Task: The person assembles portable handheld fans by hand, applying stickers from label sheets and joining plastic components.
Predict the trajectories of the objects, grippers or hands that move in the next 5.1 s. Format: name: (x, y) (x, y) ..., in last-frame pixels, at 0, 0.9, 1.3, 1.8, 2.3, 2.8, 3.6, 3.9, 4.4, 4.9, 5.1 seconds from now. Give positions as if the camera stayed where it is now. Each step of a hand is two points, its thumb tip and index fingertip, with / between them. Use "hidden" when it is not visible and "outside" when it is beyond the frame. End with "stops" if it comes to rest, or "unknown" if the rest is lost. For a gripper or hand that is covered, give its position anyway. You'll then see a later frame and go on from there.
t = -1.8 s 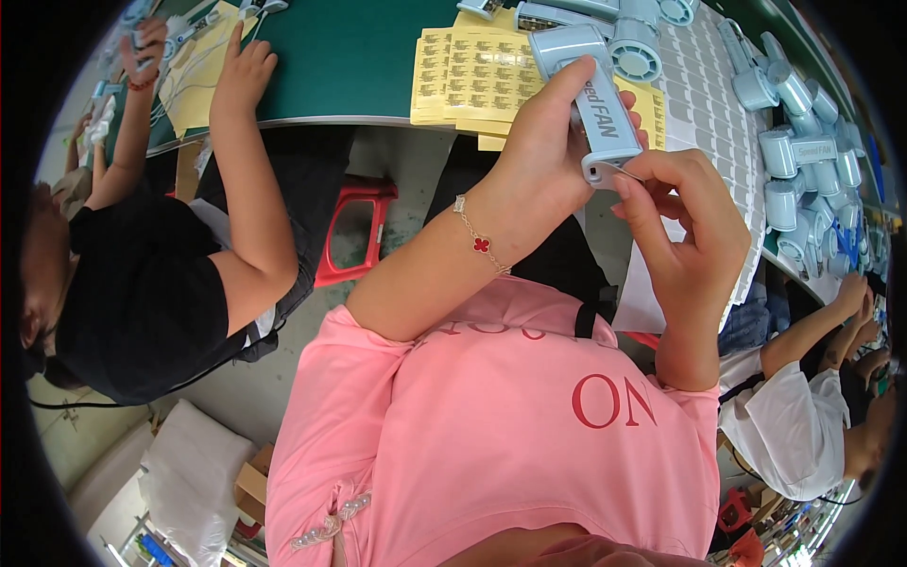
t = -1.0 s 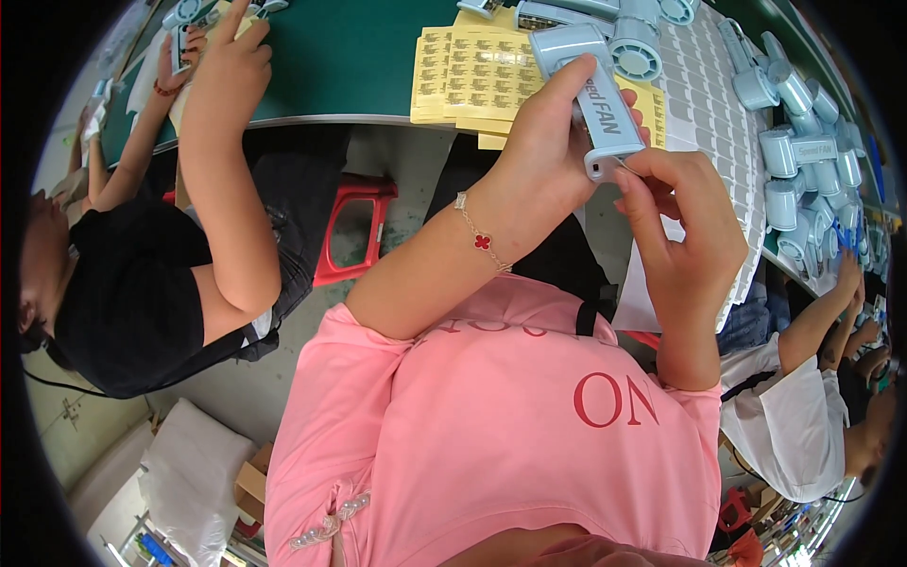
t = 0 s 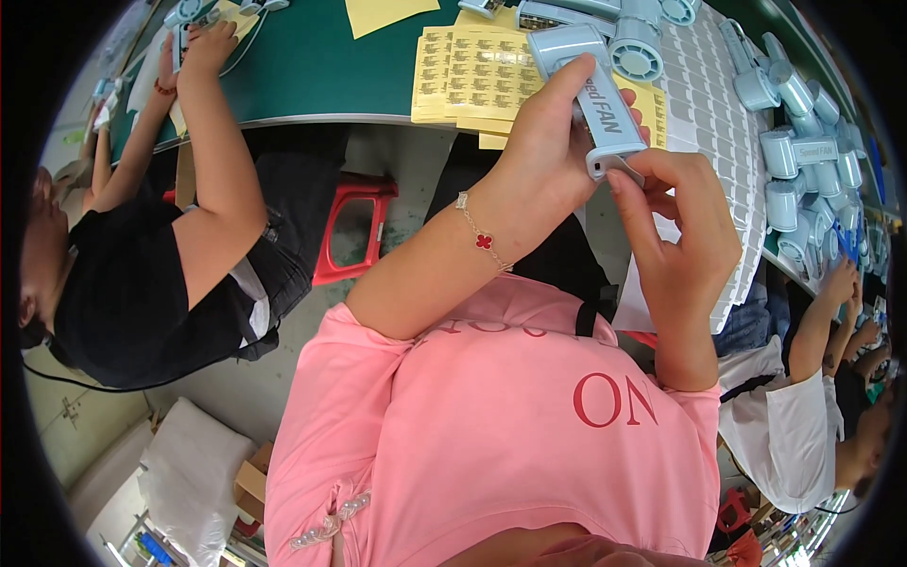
left hand: (583, 59)/(616, 85) (573, 57)/(607, 80) (584, 55)/(610, 77) (580, 57)/(610, 72) (577, 58)/(606, 73) stops

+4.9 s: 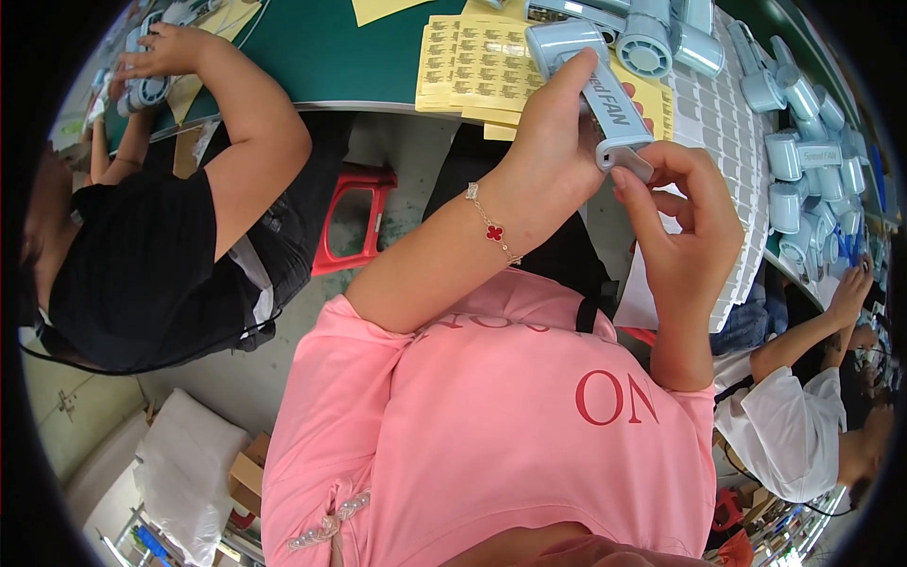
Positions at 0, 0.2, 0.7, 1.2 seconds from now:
right hand: (622, 175)/(639, 154) (624, 172)/(640, 154) (621, 165)/(639, 149) (616, 157)/(640, 140)

